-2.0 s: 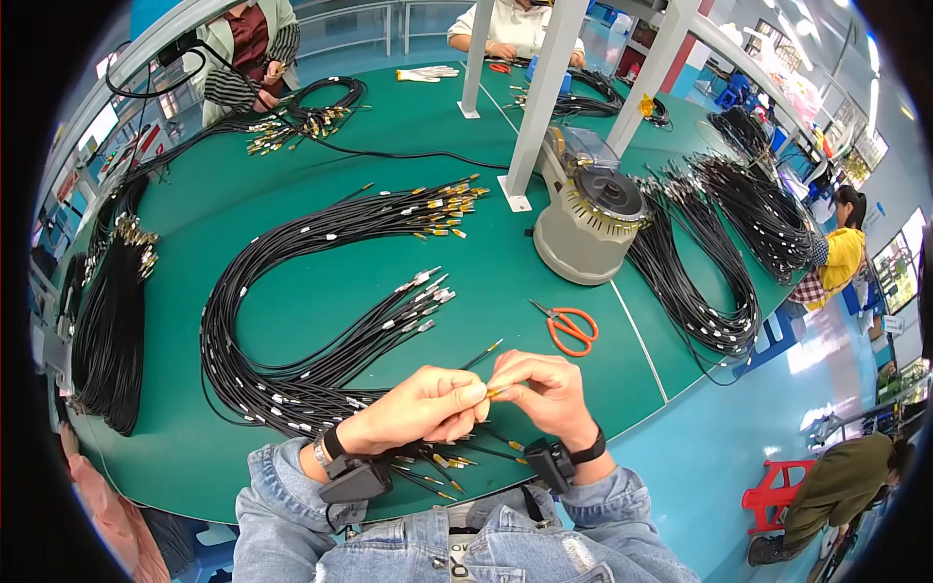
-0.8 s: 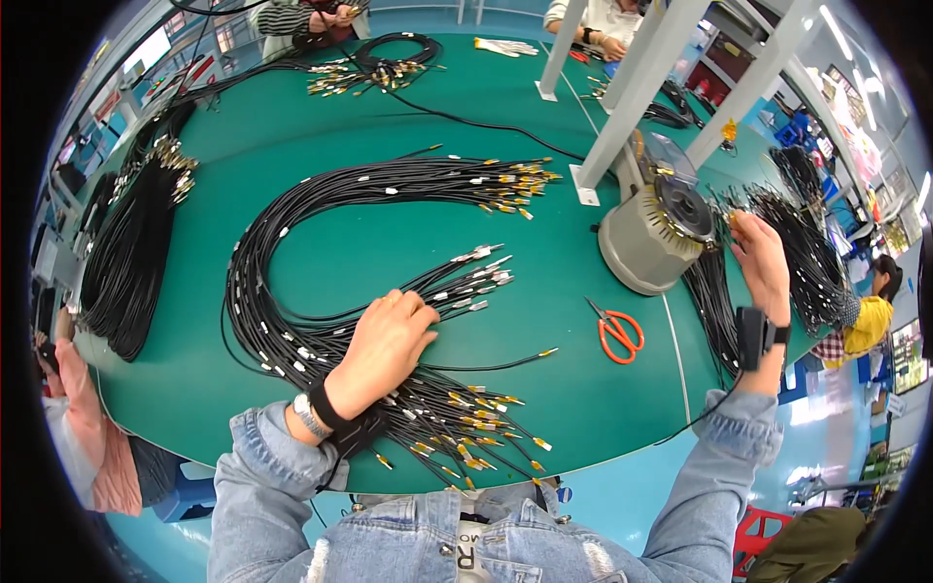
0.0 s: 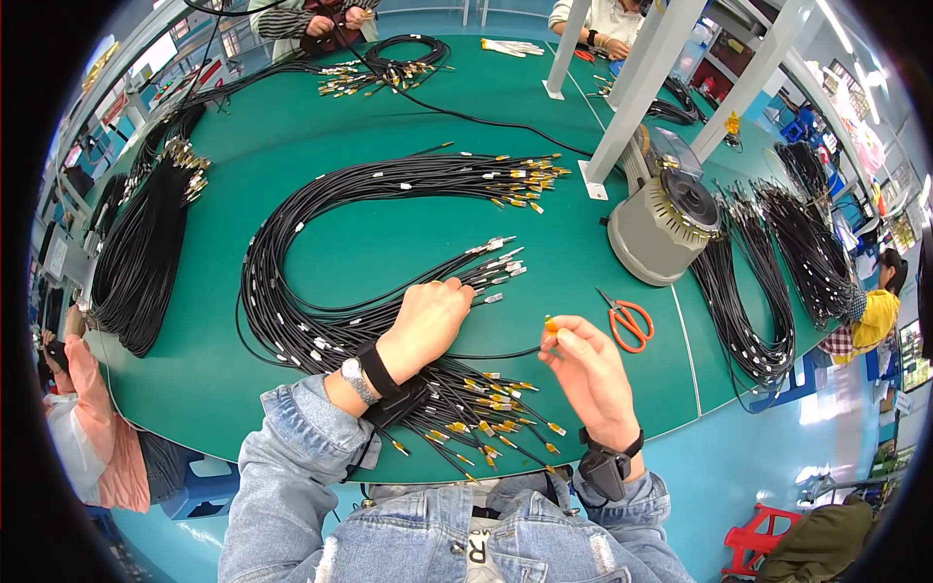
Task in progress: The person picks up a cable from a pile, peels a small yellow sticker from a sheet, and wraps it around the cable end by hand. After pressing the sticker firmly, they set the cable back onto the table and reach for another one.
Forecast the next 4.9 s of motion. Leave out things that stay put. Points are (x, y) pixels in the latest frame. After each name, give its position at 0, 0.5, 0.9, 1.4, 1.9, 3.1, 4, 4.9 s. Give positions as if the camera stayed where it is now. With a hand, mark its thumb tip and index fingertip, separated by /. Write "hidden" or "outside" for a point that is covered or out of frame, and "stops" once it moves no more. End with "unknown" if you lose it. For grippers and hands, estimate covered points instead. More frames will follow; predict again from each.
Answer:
black cable with metal tip: (472, 293) (481, 333) (477, 332) (480, 335) (481, 337) (490, 337) (486, 343) (483, 344)
small yellow sticker: (550, 325) (520, 345) (497, 340) (487, 333) (489, 334) (493, 335) stops
left hand: (462, 314)/(459, 306) (480, 339)/(474, 335) (476, 342)/(468, 334) (478, 344)/(470, 340) (476, 346)/(468, 342) (473, 350)/(486, 324) (481, 351)/(483, 330) (482, 350)/(478, 336)
right hand: (565, 335)/(554, 326) (526, 354)/(523, 346) (496, 351)/(499, 343) (488, 343)/(492, 337) (489, 345)/(492, 338) (495, 344)/(495, 341) (493, 353)/(495, 350) (492, 351)/(497, 351)

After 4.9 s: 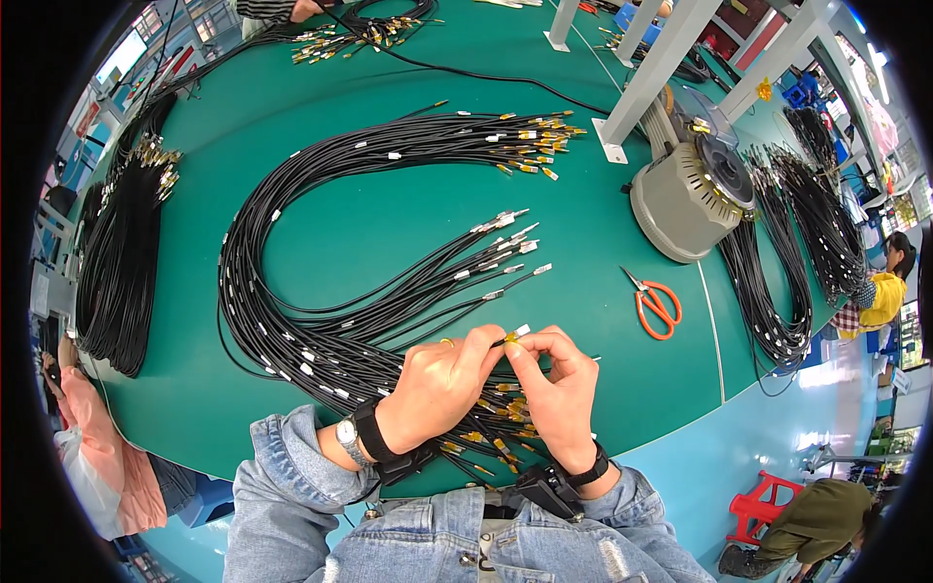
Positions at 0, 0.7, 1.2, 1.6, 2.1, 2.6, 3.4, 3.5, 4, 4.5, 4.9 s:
black cable with metal tip: (499, 343) (509, 341) (505, 344) (502, 343) (499, 346) (500, 345) (485, 358) (482, 360) (505, 365) hidden hidden
small yellow sticker: (512, 338) (515, 337) (513, 343) (510, 342) (509, 343) (509, 342) (496, 353) (493, 356) (516, 366) hidden hidden
left hand: (498, 350)/(493, 335) (497, 356)/(500, 340) (498, 354)/(501, 332) (499, 353)/(500, 334) (496, 350)/(494, 345) (495, 347)/(493, 353) (484, 350)/(475, 384) (478, 351)/(467, 388) (502, 365)/(500, 356) (471, 334)/(471, 320) (459, 318)/(455, 302)
right hand: (509, 350)/(515, 350) (512, 349)/(515, 349) (517, 356)/(515, 353) (513, 356)/(513, 355) (512, 354)/(513, 352) (511, 354)/(509, 351) (494, 360)/(497, 353) (489, 363)/(493, 354) (637, 304)/(636, 297) (761, 204)/(754, 207) (774, 195)/(767, 198)

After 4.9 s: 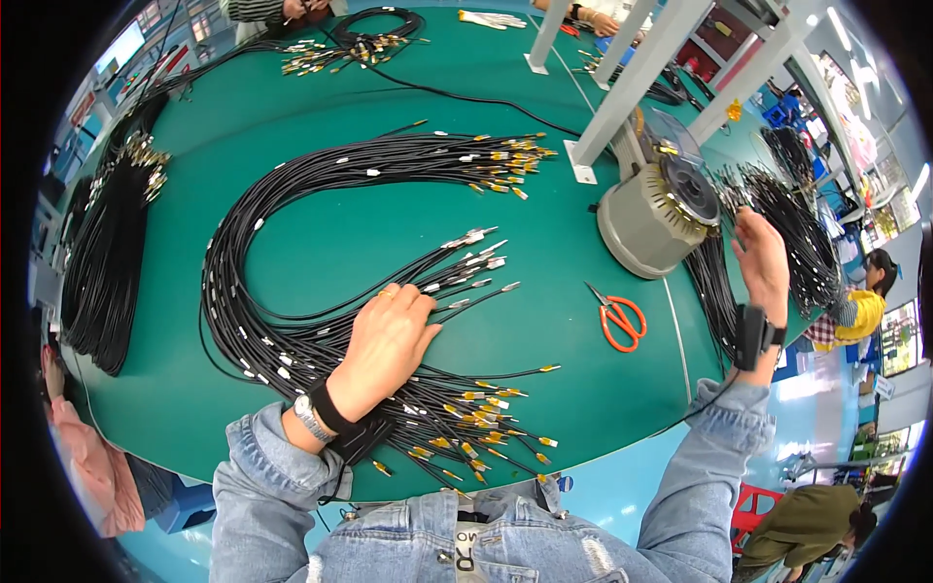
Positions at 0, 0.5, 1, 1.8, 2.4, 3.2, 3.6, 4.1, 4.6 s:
black cable with metal tip: hidden (437, 301) (442, 320) (441, 324) (448, 322) (446, 324) (443, 329) stops
small yellow sticker: hidden (575, 303) (460, 335) (452, 323) (453, 323) (452, 327) stops
left hand: (431, 329)/(427, 314) (429, 315)/(425, 306) (440, 331)/(437, 323) (442, 335)/(433, 328) (442, 337)/(442, 319) (438, 335)/(442, 318) (442, 336)/(441, 322) (436, 335)/(433, 335) (436, 333)/(435, 341)
right hand: (741, 213)/(733, 216) (587, 311)/(576, 310) (459, 348)/(463, 339) (455, 335)/(456, 330) (455, 332)/(454, 330) (459, 340)/(450, 334) stops

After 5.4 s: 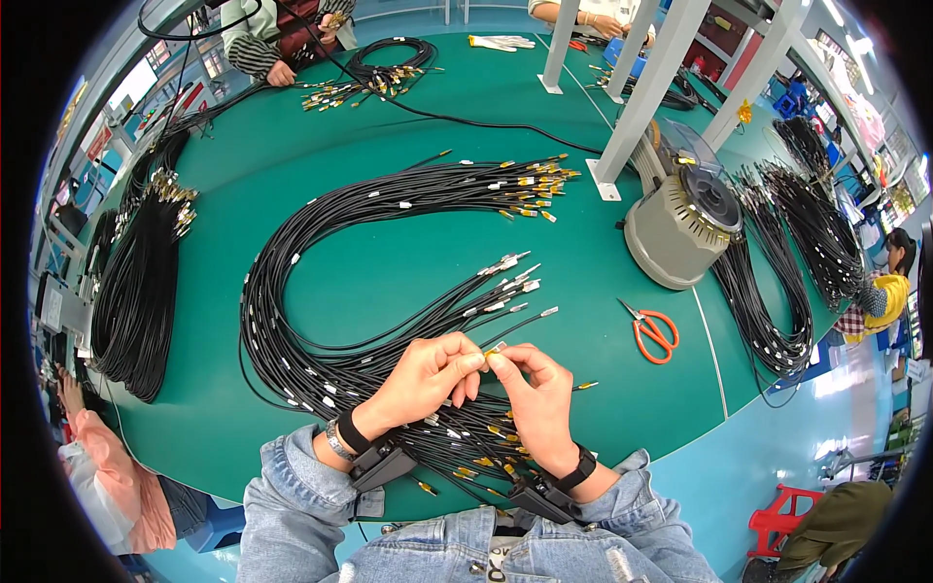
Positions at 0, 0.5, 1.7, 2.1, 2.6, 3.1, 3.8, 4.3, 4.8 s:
black cable with metal tip: (484, 356) (475, 364) (496, 389) (507, 387) (495, 385) (495, 385) hidden hidden hidden
black cable with metal tip: hidden hidden (528, 324) (528, 324) (528, 324) (538, 311) (554, 343) stops
small yellow sticker: (493, 351) (482, 361) (503, 390) (513, 387) (508, 388) (508, 388) hidden hidden hidden
small yellow sticker: hidden hidden hidden hidden hidden (581, 316) (560, 340) stops
left hand: (478, 358)/(478, 373) (470, 358)/(472, 384) (491, 385)/(494, 389) (500, 389)/(499, 378) (501, 342)/(498, 329) (530, 322)/(522, 315) (551, 351)/(545, 344) (551, 356)/(548, 347) unknown
right hand: (491, 361)/(492, 356) (484, 362)/(480, 351) (726, 279)/(711, 279) (745, 231)/(738, 237) (759, 225)/(754, 225) (592, 321)/(582, 321) (563, 353)/(562, 349) stops

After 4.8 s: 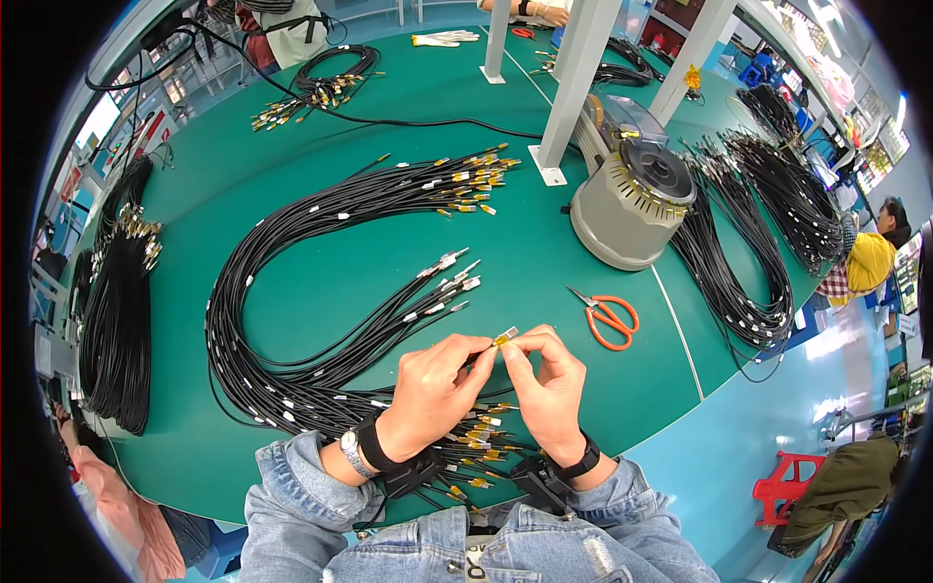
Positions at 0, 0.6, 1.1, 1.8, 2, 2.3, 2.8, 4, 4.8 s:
black cable with metal tip: (490, 345) (502, 341) (489, 338) (488, 350) (487, 352) (486, 353) (486, 352) (496, 364) (499, 359)
small yellow sticker: (501, 341) (498, 341) (495, 341) (495, 347) (495, 350) (495, 349) (493, 348) (505, 361) (505, 356)
right hand: (504, 352)/(505, 350) (503, 352)/(503, 351) (507, 352)/(499, 344) (502, 356)/(501, 356) (499, 358)/(498, 355) (498, 357)/(498, 353) (497, 355)/(498, 352) (536, 331)/(512, 335) (514, 356)/(512, 346)

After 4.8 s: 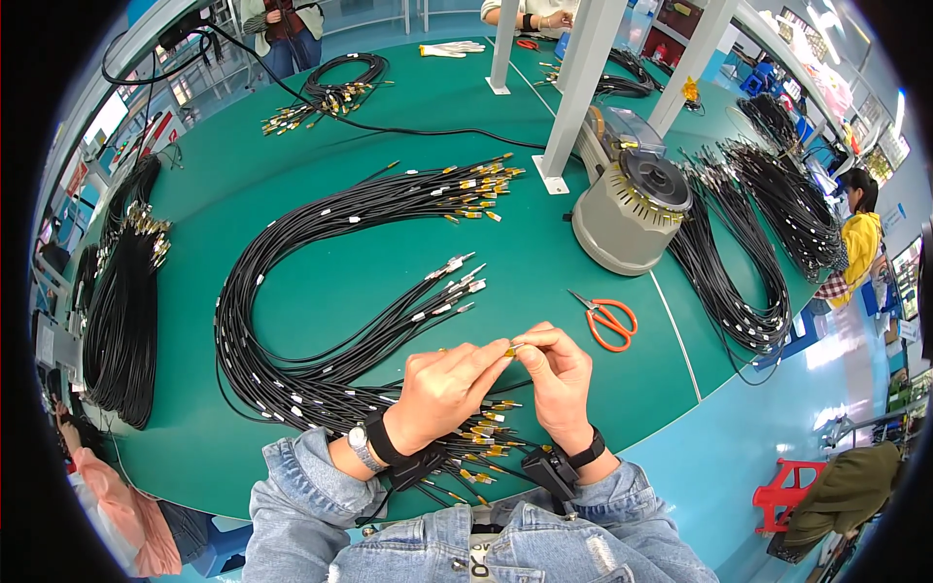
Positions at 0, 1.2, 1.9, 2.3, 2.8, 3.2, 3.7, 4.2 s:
black cable with metal tip: (504, 354) (495, 333) (501, 351) (496, 357) stops
black cable with metal tip: hidden hidden (451, 319) (464, 344) (466, 339) (471, 338) (468, 336) (464, 333)
small yellow sticker: hidden hidden hidden hidden hidden hidden (478, 344) (572, 298)
left hand: (497, 363)/(500, 346) (499, 342)/(495, 334) (427, 329)/(422, 323) (453, 352)/(450, 339) (460, 345)/(456, 336) (468, 345)/(464, 339) (465, 345)/(461, 331) (460, 344)/(458, 332)
right hand: (519, 352)/(516, 343) (512, 332)/(508, 327) (531, 331)/(534, 324) (688, 268)/(682, 265) (694, 210)/(689, 220) (702, 210)/(698, 209) (483, 354)/(485, 350) (574, 325)/(582, 302)

